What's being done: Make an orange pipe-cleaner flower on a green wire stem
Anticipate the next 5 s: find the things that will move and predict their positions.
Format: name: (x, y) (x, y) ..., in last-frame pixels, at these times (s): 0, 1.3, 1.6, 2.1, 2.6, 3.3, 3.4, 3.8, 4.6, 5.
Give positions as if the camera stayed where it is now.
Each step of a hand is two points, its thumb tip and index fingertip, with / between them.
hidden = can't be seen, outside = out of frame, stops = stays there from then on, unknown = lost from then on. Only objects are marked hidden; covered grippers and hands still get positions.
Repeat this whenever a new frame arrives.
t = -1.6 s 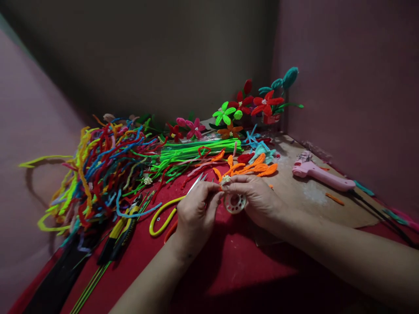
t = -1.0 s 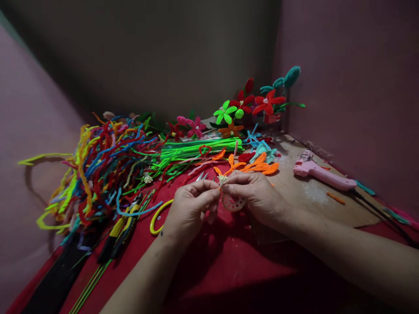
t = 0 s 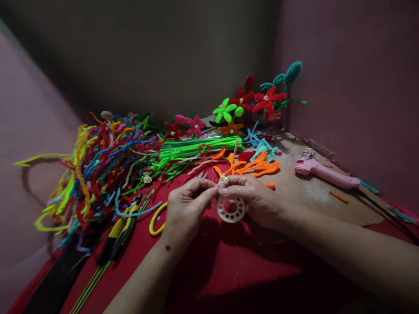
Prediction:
white tape roll with holes: (231, 208) (234, 198) (234, 200) (237, 201) (237, 203) (231, 209) (233, 202) (228, 206) (235, 208) (236, 206)
left hand: (219, 188)/(218, 191) (222, 188)/(220, 196) (221, 192)/(222, 194) (222, 190)/(217, 201) (224, 193)/(221, 190) (225, 190)/(224, 193) (225, 191)/(222, 194) (217, 188)/(218, 189) (222, 194)/(219, 199) (220, 190)/(219, 198)
right hand: (220, 195)/(221, 192) (222, 189)/(223, 187) (222, 189)/(221, 187) (223, 191)/(221, 190) (222, 187)/(224, 194) (222, 199)/(220, 169) (227, 200)/(222, 168) (220, 200)/(215, 195) (219, 190)/(218, 192) (222, 188)/(218, 190)

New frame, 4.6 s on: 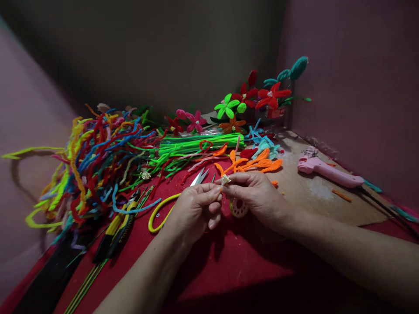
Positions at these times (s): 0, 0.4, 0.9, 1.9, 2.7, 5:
white tape roll with holes: (239, 205) (240, 203) (241, 199) (239, 198) (244, 199) (246, 195)
cream stamen bundle with orange base: (224, 181) (225, 178) (228, 177) (228, 178) (230, 178) (233, 175)
scissors with yellow and red handles: (175, 201) (175, 201) (175, 201) (175, 201) (175, 201) (207, 230)
left hand: (226, 190)/(222, 196) (224, 187)/(223, 194) (226, 186)/(224, 197) (223, 185)/(224, 194) (222, 180)/(229, 196) (201, 260)/(206, 237)
right hand: (223, 187)/(221, 188) (226, 184)/(222, 187) (227, 186)/(224, 189) (227, 190)/(223, 187) (228, 186)/(229, 188) (234, 170)/(238, 181)

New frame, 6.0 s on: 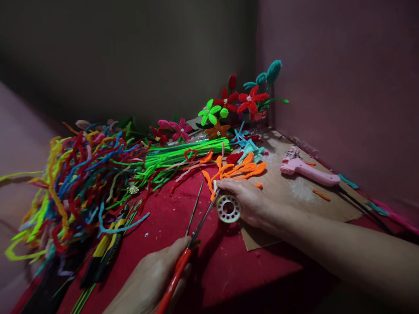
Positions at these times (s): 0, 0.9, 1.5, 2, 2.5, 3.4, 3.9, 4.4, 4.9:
white tape roll with holes: (228, 208) (229, 208) (229, 211) (228, 211) (229, 213) (231, 209) (231, 209) (233, 214) (234, 218)
cream stamen bundle with orange base: (215, 188) (215, 189) (212, 192) (210, 191) (205, 193) (197, 189) (204, 210) (203, 207) (201, 205)
scissors with yellow and red handles: (187, 250) (178, 257) (142, 235) stops
left hand: (193, 264)/(200, 259) (166, 280)/(184, 259) (182, 216)/(180, 215) (211, 195)/(210, 208) (207, 197)/(204, 211) (198, 197)/(197, 207) (202, 200)/(205, 197) (212, 216)/(217, 209) (217, 226)/(218, 224)
right hand: (216, 184)/(221, 191) (217, 182)/(217, 194) (212, 186)/(213, 199) (210, 185)/(210, 201) (212, 202)/(208, 189) (210, 197)/(211, 201) (216, 187)/(208, 192) (212, 187)/(215, 204) (208, 194)/(217, 209)

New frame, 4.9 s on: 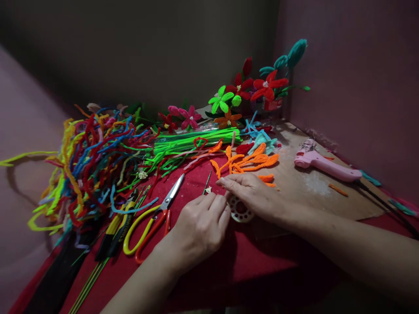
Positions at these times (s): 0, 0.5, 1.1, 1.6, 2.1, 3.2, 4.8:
white tape roll with holes: (241, 208) (243, 214) (237, 210) (249, 181) (289, 185) (293, 185) (293, 185)
left hand: (226, 212)/(227, 211) (222, 209)/(225, 205) (220, 205)/(220, 211) (220, 196)/(211, 208) (202, 198)/(201, 192) (196, 190)/(194, 188) (184, 182)/(189, 178)
right hand: (219, 180)/(227, 197) (220, 182)/(226, 202) (230, 187)/(216, 179) (254, 175)/(240, 163) (287, 187)/(279, 178) unknown

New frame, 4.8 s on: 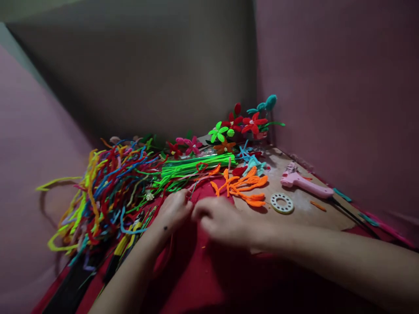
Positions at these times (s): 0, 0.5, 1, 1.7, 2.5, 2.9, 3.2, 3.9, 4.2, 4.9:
cream stamen bundle with orange base: hidden (207, 214) (209, 186) (214, 182) (215, 183) (215, 184) (218, 181) (216, 184) stops
dark green wire stem: hidden (194, 195) (192, 205) (202, 199) (202, 203) (204, 200) (203, 198) (202, 203) stops
left hand: (188, 201)/(192, 198) (200, 188)/(197, 196) (197, 187)/(201, 190) (210, 197)/(208, 212) (209, 201)/(214, 198) (208, 202)/(213, 198) (211, 201)/(208, 194) (210, 199)/(214, 197) (210, 199)/(214, 201) (212, 198)/(216, 200)
right hand: (195, 219)/(190, 222) (213, 215)/(216, 218) (212, 192)/(213, 188) (212, 186)/(217, 186) (211, 188)/(209, 188) (210, 189)/(212, 192) (212, 185)/(212, 189) (209, 189)/(213, 194) (209, 191)/(209, 193) (210, 191)/(214, 192)

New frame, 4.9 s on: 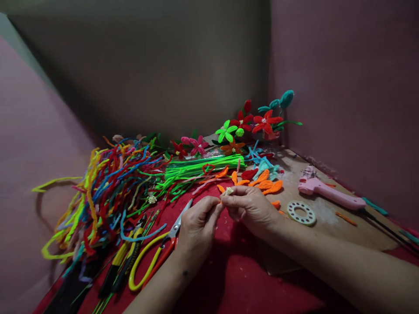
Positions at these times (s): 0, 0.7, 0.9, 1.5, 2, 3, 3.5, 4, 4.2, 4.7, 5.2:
white tape roll with holes: (301, 213) (301, 213) (301, 213) (299, 213) (301, 216) (238, 215) (234, 222) (242, 223) stops
cream stamen bundle with orange base: (228, 193) (220, 191) (221, 191) (218, 189) (222, 191) (214, 194) (215, 191) (220, 194) (222, 194) stops
dark green wire stem: (211, 215) (207, 222) (208, 222) (209, 219) (213, 222) (201, 230) (201, 227) (204, 231) (205, 232) (208, 232) (211, 230)
left hand: (223, 206)/(227, 209) (219, 201)/(219, 212) (220, 200)/(219, 211) (219, 201)/(215, 209) (223, 203)/(219, 211) (215, 204)/(215, 215) (215, 203)/(214, 215) (219, 202)/(221, 211) (220, 203)/(221, 216) (221, 206)/(223, 214) (223, 204)/(225, 214)
right hand: (221, 198)/(225, 200) (221, 200)/(220, 198) (222, 199)/(220, 199) (294, 212)/(286, 207) (303, 213)/(292, 201) (225, 214)/(219, 224) (218, 211)/(223, 216) (223, 202)/(225, 209) (221, 201)/(222, 209) (220, 200)/(224, 202) (223, 201)/(224, 207)

